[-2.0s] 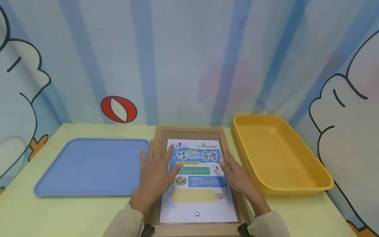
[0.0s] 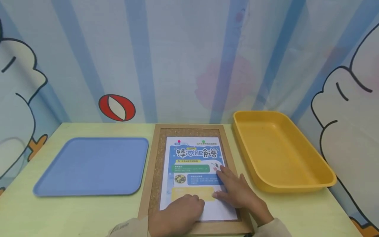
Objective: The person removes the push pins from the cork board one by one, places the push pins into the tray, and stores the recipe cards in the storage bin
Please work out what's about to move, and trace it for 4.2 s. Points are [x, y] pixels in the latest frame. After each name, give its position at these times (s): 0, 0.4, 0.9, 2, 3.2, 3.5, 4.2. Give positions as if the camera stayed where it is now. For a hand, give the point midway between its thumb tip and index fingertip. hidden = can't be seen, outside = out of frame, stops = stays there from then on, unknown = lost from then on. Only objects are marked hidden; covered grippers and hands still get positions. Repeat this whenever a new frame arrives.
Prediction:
left hand: [198, 206] [200, 206] [198, 205] [188, 196] [113, 160] stops

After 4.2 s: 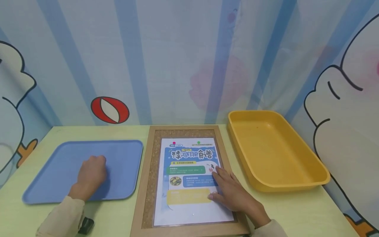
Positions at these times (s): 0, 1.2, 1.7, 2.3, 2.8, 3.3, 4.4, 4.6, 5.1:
left hand: [108, 163] [168, 144] [174, 143] [176, 143] [176, 142] [176, 141] [177, 140] [176, 140] [169, 145]

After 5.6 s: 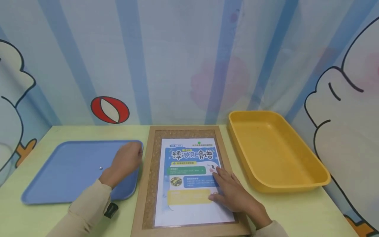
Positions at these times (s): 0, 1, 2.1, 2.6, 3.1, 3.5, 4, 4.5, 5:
left hand: [142, 152] [99, 164] [104, 166] [103, 164] [121, 158] [155, 152] [178, 148] [193, 145] [198, 142]

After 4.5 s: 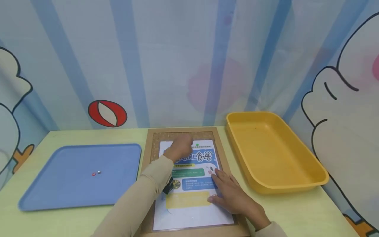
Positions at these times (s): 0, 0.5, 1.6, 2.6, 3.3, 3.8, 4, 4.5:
left hand: [191, 147] [196, 143] [198, 143] [199, 143] [190, 144] [175, 150] [163, 154] [118, 167]

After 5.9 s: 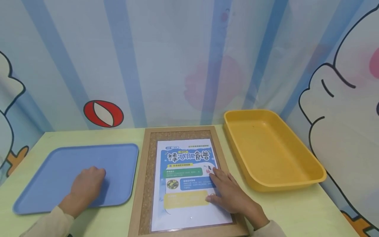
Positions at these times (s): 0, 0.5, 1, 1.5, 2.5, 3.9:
left hand: [106, 174] [123, 162] [154, 148] [160, 148] [162, 142] [157, 163]

